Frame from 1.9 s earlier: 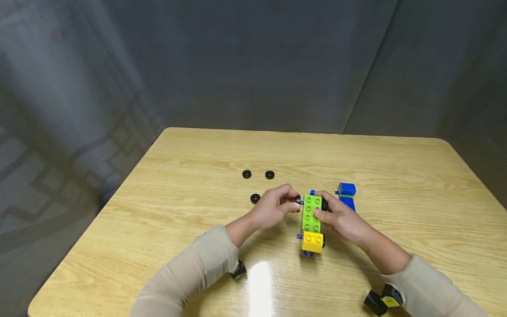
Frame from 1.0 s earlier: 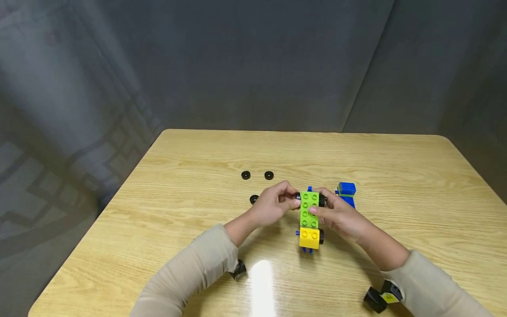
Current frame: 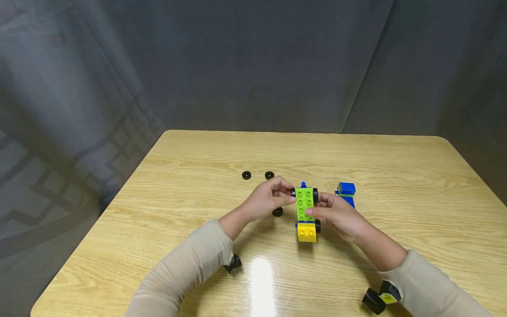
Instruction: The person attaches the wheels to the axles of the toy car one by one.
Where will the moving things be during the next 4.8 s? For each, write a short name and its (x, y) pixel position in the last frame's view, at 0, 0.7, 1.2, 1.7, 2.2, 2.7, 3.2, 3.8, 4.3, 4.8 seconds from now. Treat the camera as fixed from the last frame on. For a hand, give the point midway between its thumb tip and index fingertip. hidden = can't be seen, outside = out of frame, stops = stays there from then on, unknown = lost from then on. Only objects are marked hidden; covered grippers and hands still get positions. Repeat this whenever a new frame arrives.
green and yellow toy car: (306, 214) (308, 212) (313, 211) (315, 212) (316, 212) (317, 213) (316, 212) (312, 214) (312, 212) (314, 207)
black toy wheel: (293, 194) (294, 193) (299, 192) (300, 193) (301, 193) (302, 193) (301, 193) (300, 193) (301, 192) (305, 187)
left hand: (298, 196) (292, 196) (283, 203) (280, 209) (281, 213) (283, 215) (282, 217) (281, 214) (283, 211) (287, 211)

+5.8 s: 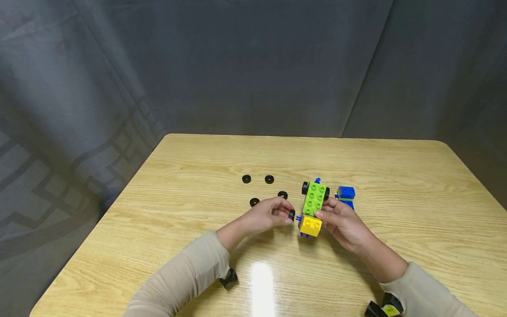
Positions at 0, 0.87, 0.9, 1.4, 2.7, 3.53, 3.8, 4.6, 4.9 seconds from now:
black toy wheel: (305, 188) (305, 187) (305, 187) (302, 187) (304, 183) (306, 183) (310, 184) (323, 195) (333, 195)
black toy wheel: (292, 215) (294, 215) (294, 215) (294, 215) (296, 212) (295, 211) (296, 211) (297, 210) (303, 201)
left hand: (296, 219) (298, 220) (298, 220) (298, 221) (301, 215) (305, 215) (306, 214) (305, 213) (307, 206)
right hand: (318, 209) (317, 208) (317, 207) (316, 203) (314, 199) (316, 201) (318, 202) (337, 199) (344, 202)

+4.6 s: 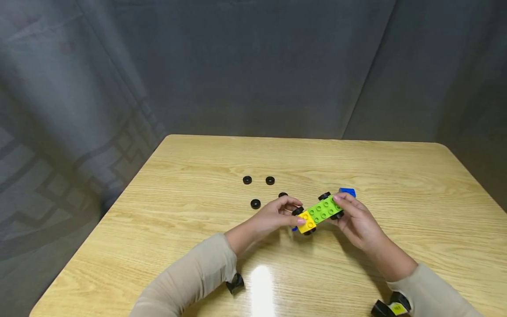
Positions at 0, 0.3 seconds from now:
black toy wheel: (298, 211) (304, 202)

